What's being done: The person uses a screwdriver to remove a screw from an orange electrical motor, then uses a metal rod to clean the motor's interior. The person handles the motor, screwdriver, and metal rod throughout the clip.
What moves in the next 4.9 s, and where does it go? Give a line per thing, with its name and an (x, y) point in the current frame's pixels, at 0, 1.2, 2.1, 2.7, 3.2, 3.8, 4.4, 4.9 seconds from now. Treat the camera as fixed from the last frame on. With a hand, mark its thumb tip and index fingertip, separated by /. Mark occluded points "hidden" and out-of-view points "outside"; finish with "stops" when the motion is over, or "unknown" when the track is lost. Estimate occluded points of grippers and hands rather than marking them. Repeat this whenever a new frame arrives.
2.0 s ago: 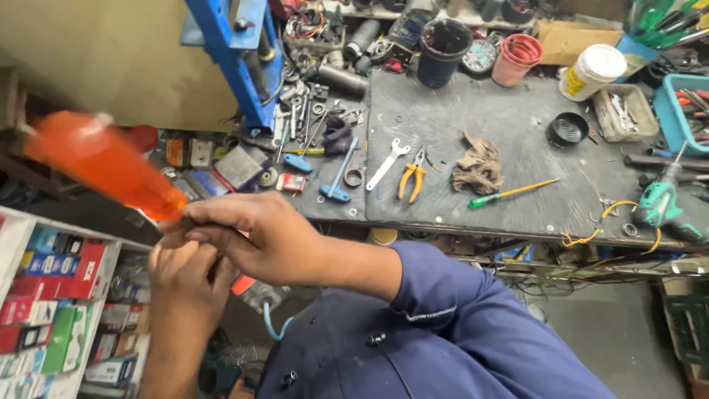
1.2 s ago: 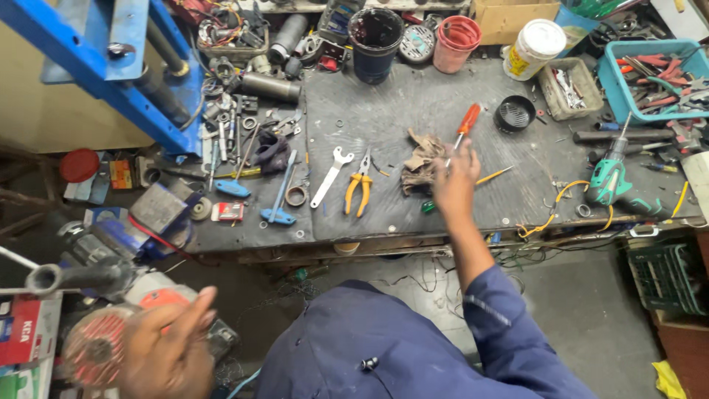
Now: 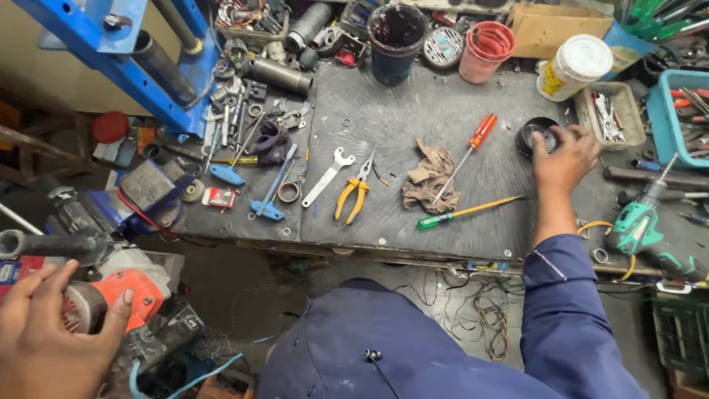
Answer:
orange-handled screwdriver: (466, 156) (466, 156) (466, 156) (471, 154) (491, 157) stops
green-handled screwdriver with yellow shaft: (470, 211) (470, 211) (470, 211) (470, 211) (470, 211) (470, 211) (465, 218) (377, 153)
black vented motor cap: (538, 137) (395, 133) stops
dusty grey vented motor cap: (80, 309) (308, 268) (354, 121) stops
left hand: (121, 303)/(67, 279) (242, 261)/(277, 242) (217, 331)/(159, 296) (217, 336)/(165, 267) (237, 326)/(223, 298) (256, 330)/(258, 320) (242, 352)/(248, 344) (236, 331)/(224, 283)
right hand: (529, 135)/(557, 121) (302, 318)/(288, 285) (256, 289)/(245, 257) (386, 203)/(402, 170) (476, 147)/(481, 136) (390, 174)/(390, 167) (439, 233)/(432, 211) (389, 170)/(394, 152)

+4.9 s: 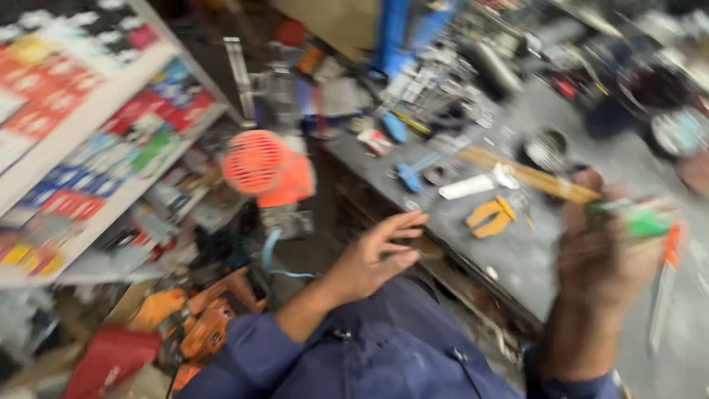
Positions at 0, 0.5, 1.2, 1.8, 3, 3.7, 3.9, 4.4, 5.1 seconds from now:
green-handled screwdriver with yellow shaft: (559, 188) (393, 185) (383, 163) (379, 156) (385, 156) (399, 155) (387, 159) (374, 172) (353, 154)
left hand: (410, 251)/(413, 209) (326, 169)/(333, 159) (309, 147)/(315, 143) (351, 142)/(362, 142) (357, 148)/(363, 143) (357, 143)/(357, 138) (358, 147)/(342, 135) (303, 156)/(305, 134) (332, 205)/(337, 194)
right hand: (638, 215)/(650, 202) (440, 208)/(446, 193) (429, 176)/(429, 160) (428, 157)/(421, 132) (453, 150)/(453, 137) (447, 163)/(449, 135) (446, 161)/(440, 139) (425, 190)/(414, 163) (377, 157)/(378, 151)

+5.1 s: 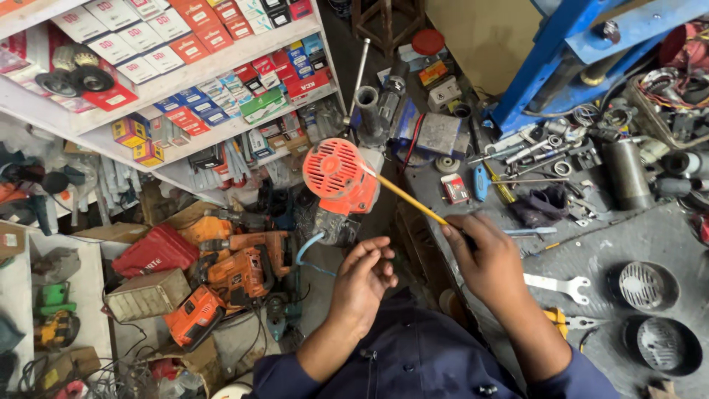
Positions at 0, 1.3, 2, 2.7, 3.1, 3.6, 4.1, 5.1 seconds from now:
green-handled screwdriver with yellow shaft: (423, 208) (428, 215) (430, 139) (393, 100) (394, 142) (394, 190) (423, 194) outside
left hand: (375, 252)/(386, 243) (372, 254)/(380, 246) (375, 249)/(381, 242) (384, 205)/(392, 185) (392, 235)/(397, 229) (383, 263)/(386, 262) (378, 270)/(382, 267) (552, 390)/(555, 381)
right hand: (446, 231)/(451, 224) (453, 235)/(457, 226) (477, 129)/(469, 124) (429, 65)/(417, 58) (383, 187)/(393, 161) (359, 191)/(364, 179) (376, 195)/(379, 192) outside

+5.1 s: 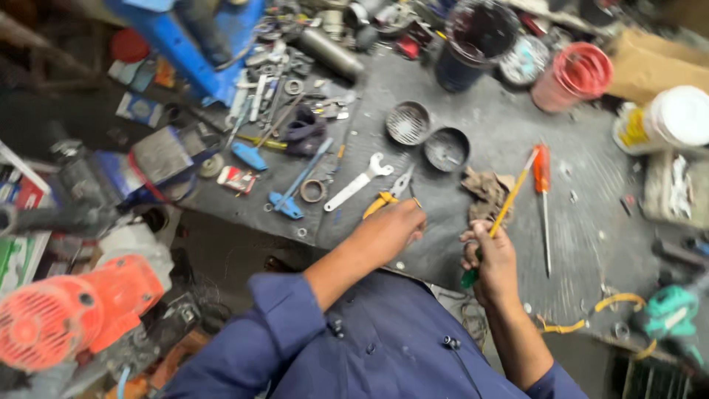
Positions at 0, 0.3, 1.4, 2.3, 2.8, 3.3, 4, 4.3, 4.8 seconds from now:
green-handled screwdriver with yellow shaft: (502, 214) (528, 245) outside outside outside outside outside outside outside
left hand: (418, 236)/(415, 228) (430, 229)/(433, 224) outside outside outside outside outside outside outside
right hand: (477, 227)/(470, 224) (520, 252)/(501, 240) outside outside outside outside outside outside outside

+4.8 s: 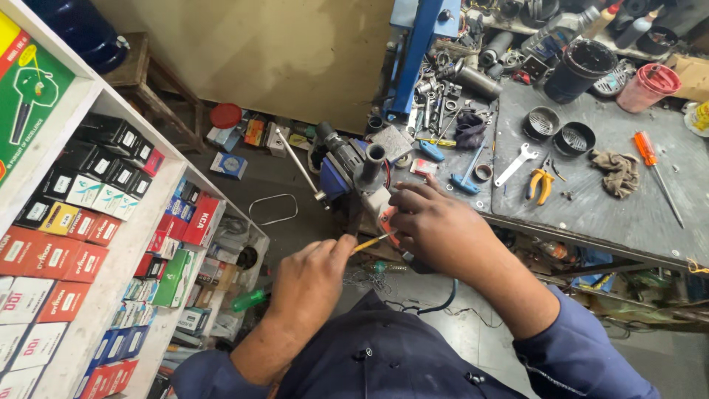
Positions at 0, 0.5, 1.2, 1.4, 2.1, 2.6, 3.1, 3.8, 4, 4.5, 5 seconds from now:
green-handled screwdriver with yellow shaft: (321, 266) (310, 261) (313, 262) (317, 260) (336, 230) (330, 215) (318, 207) (345, 230) (353, 236) (373, 253) (383, 256)
left hand: (348, 256)/(345, 245) (345, 251)/(343, 242) (352, 254)/(355, 234) (357, 252)/(361, 229) (405, 234)/(392, 217) (399, 232)/(392, 223) (388, 238)/(381, 232) (393, 247)/(383, 235) (394, 246)/(385, 234) (390, 243)/(384, 235) (401, 253)/(390, 230)
right hand: (402, 244)/(397, 227) (397, 244)/(388, 225) (470, 218)/(467, 210) (506, 233)/(494, 226) (451, 292)/(449, 303) (454, 292)/(454, 305) (452, 296)/(446, 310) (447, 296)/(439, 308) (448, 295)/(441, 307) (449, 296)/(446, 302) (466, 290)/(478, 284)

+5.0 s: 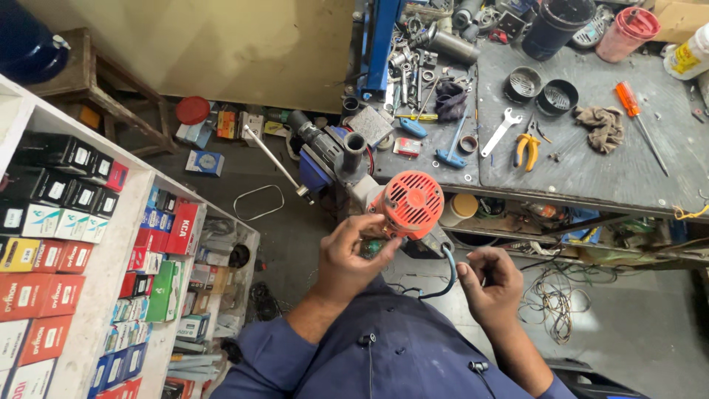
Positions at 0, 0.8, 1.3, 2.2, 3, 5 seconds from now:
green-handled screwdriver with yellow shaft: (372, 245) (380, 257) (453, 260) (580, 265) (558, 123) (591, 97)
carbon brush with spring: (390, 229) (409, 277) (422, 283) (619, 223) (617, 132) hidden
left hand: (391, 239)/(377, 217) (410, 283)/(409, 268) (411, 285)/(410, 267) (671, 262)/(661, 241) (620, 159)/(609, 150) (655, 138)/(659, 129)
right hand: (461, 265)/(473, 258) (423, 291)/(430, 265) (426, 292)/(432, 275) (614, 220)/(618, 216) (615, 129)/(618, 126) unknown

